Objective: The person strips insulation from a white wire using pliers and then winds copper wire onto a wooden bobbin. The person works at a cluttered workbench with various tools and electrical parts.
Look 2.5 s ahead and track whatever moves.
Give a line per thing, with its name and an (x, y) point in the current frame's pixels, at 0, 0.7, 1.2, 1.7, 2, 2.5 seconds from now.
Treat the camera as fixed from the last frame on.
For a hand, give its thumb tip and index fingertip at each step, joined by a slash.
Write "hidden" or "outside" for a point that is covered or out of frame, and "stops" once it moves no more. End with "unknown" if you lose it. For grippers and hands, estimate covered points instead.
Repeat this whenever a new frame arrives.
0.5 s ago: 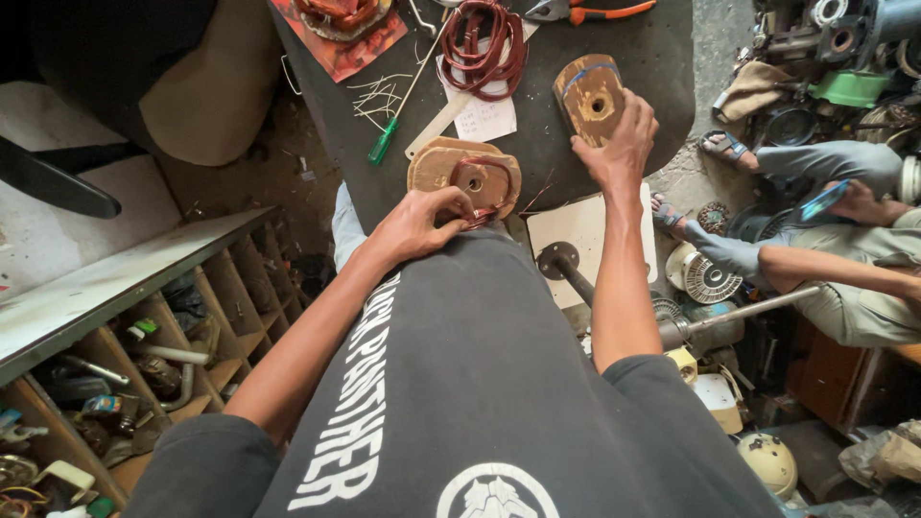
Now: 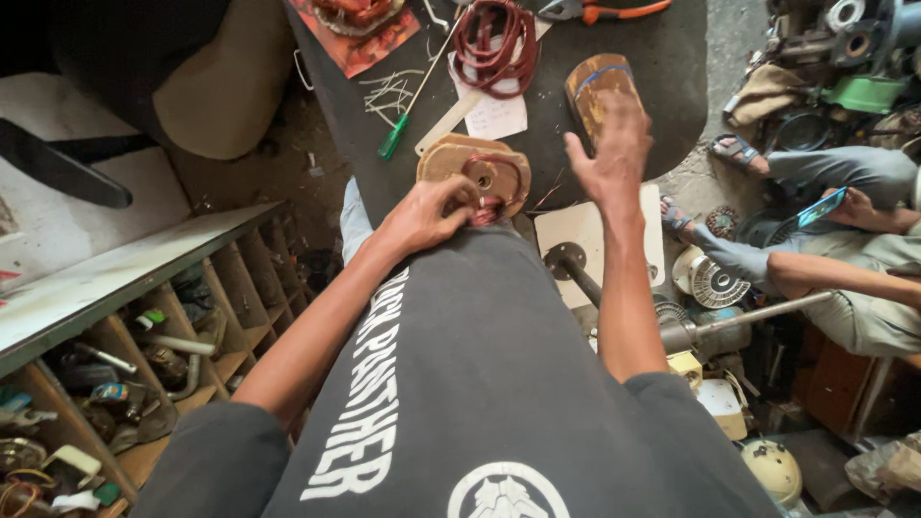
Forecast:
left hand: (469, 212)/(474, 195) (475, 179)/(477, 159) (466, 174)/(474, 152) (472, 168)/(478, 144) (473, 167)/(477, 148) (467, 179)/(476, 146)
right hand: (564, 144)/(592, 100) (495, 159)/(493, 153) (489, 171)/(493, 150) (491, 174)/(503, 145) stops

